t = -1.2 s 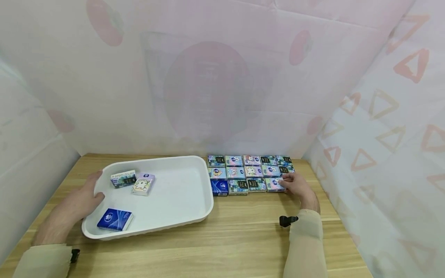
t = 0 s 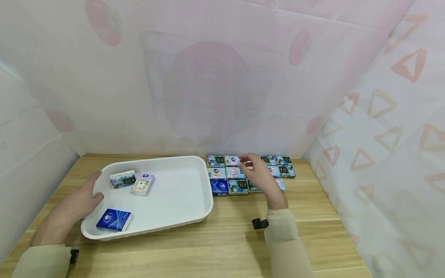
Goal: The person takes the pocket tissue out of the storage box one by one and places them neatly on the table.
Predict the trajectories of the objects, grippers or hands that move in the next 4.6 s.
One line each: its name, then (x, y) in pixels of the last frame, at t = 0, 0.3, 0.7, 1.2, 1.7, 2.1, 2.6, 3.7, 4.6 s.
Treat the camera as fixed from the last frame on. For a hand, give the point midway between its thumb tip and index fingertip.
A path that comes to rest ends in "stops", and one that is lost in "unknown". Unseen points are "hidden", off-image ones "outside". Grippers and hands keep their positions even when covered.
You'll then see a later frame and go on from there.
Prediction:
dark blue tissue pack: (115, 220) (115, 220) (115, 220) (115, 220) (115, 220) (115, 220) (113, 220) (137, 214) (175, 185)
right hand: (232, 161) (215, 164) (191, 175) (161, 187) (134, 203) (120, 212) (111, 223) (133, 215) (172, 185)

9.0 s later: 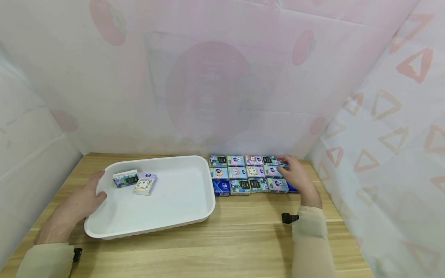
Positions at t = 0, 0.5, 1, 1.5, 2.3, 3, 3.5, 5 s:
lilac and cream tissue pack: (146, 184) (146, 184) (146, 184) (146, 184) (146, 184) (146, 184) (145, 183) (154, 188)
right hand: (270, 162) (246, 158) (215, 162) (188, 168) (154, 182) (135, 196) (137, 196) (145, 195)

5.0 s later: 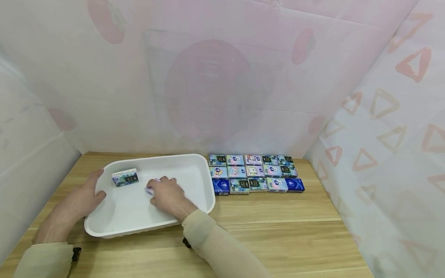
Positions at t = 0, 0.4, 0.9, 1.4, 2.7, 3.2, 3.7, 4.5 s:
lilac and cream tissue pack: (154, 187) (159, 191) (174, 185) (195, 182) (222, 198) (220, 204) stops
right hand: (144, 194) (152, 192) (168, 186) (189, 184) (215, 198) (215, 205) (211, 196) (177, 182)

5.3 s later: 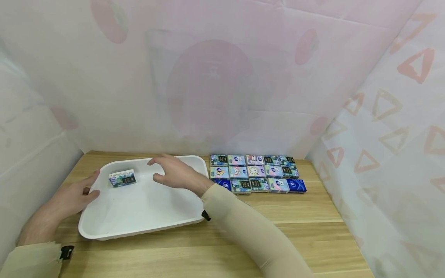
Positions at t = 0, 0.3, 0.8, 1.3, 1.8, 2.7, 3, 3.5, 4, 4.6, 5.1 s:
blue-green floral tissue pack: (122, 178) (122, 178) (122, 178) (123, 179) (127, 180) (139, 173) (150, 167) (178, 165) (203, 171) (226, 182) (240, 191)
right hand: (147, 170) (136, 171) (126, 177) (120, 180) (124, 179) (135, 167) (148, 160) (176, 159) (201, 164) (224, 175) (236, 185)

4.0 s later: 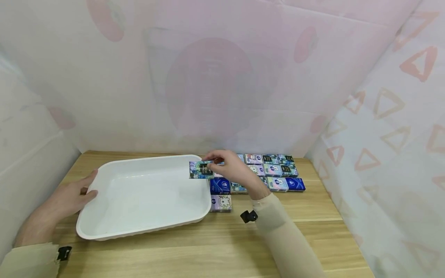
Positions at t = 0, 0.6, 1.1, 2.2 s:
blue-green floral tissue pack: (202, 170) (225, 181) (239, 190) (244, 200)
right hand: (200, 164) (223, 174) (235, 184) (241, 196)

